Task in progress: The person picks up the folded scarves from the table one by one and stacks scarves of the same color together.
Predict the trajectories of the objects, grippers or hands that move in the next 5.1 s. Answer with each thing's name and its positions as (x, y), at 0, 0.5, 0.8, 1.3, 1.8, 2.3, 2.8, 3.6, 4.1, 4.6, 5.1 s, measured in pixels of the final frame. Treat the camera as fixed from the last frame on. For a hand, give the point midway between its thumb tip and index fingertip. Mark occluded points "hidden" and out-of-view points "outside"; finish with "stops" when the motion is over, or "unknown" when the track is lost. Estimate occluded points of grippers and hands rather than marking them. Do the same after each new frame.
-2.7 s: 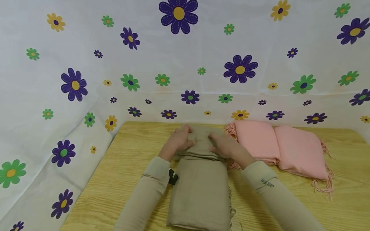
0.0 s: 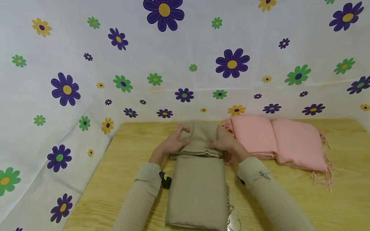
folded beige scarf: (199, 138) (199, 137) (199, 136) (197, 130) (195, 136) (195, 147) (196, 147) (199, 147) (200, 149) (197, 151) (197, 154)
left hand: (183, 134) (184, 133) (183, 130) (180, 124) (176, 129) (174, 136) (174, 135) (173, 132) (175, 134) (172, 134) (174, 141)
right hand: (204, 133) (205, 134) (205, 132) (206, 128) (206, 134) (207, 141) (208, 141) (215, 130) (212, 134) (205, 141) (204, 149)

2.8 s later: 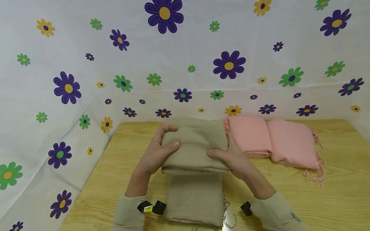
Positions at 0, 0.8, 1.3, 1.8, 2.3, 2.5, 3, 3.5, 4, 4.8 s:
folded beige scarf: (194, 145) (197, 145) (198, 147) (195, 149) (194, 152) (195, 154) (194, 161) (197, 169) (195, 175) (196, 183)
left hand: (173, 134) (171, 131) (173, 132) (171, 132) (173, 139) (173, 141) (171, 140) (179, 149) (177, 155) (178, 164)
right hand: (205, 139) (212, 128) (210, 132) (202, 139) (202, 146) (202, 148) (201, 155) (204, 162) (202, 167) (202, 175)

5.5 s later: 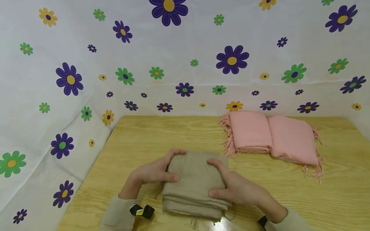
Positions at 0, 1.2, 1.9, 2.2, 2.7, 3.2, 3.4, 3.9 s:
folded beige scarf: (195, 178) (192, 170) (190, 161) (190, 156) (190, 151) stops
folded beige scarf: (193, 209) (189, 199) (189, 189) (188, 183) (189, 176) stops
left hand: (178, 161) (174, 154) (174, 148) (174, 143) (173, 140) (174, 139) (174, 138) (183, 135)
right hand: (200, 170) (197, 163) (196, 155) (195, 151) (194, 146) stops

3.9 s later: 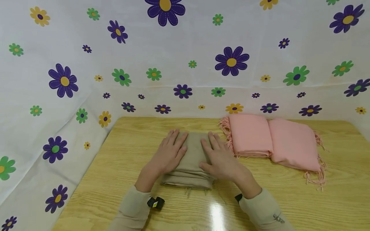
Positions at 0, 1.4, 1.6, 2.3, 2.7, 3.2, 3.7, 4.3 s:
left hand: (181, 138) (188, 143) (189, 143) unknown
right hand: (194, 149) (186, 151) (186, 151) (188, 150) (187, 149) (188, 149) (189, 149) (202, 144)

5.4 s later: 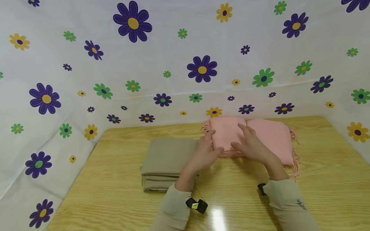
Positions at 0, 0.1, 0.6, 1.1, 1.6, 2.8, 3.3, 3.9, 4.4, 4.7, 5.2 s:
left hand: (211, 136) (213, 138) (217, 149) (218, 150) (217, 150) (222, 153) (221, 154) (219, 152) stops
right hand: (227, 132) (227, 133) (223, 139) (225, 140) (228, 140) (229, 140) (229, 141) stops

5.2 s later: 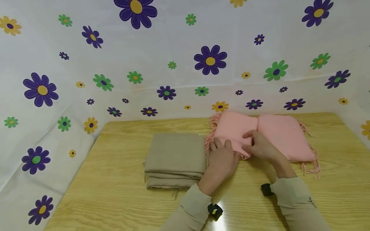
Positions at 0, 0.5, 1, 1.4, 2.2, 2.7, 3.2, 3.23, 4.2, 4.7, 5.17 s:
folded pink fringed scarf: (284, 137) (284, 137) (284, 137) (284, 137) (284, 137) (284, 137) (284, 137) (284, 137) (284, 137) (291, 142) (292, 144)
left hand: (224, 148) (223, 148) (223, 149) (222, 149) (221, 147) (221, 144) (220, 144) stops
right hand: (234, 140) (234, 131) (230, 120) (224, 118) unknown

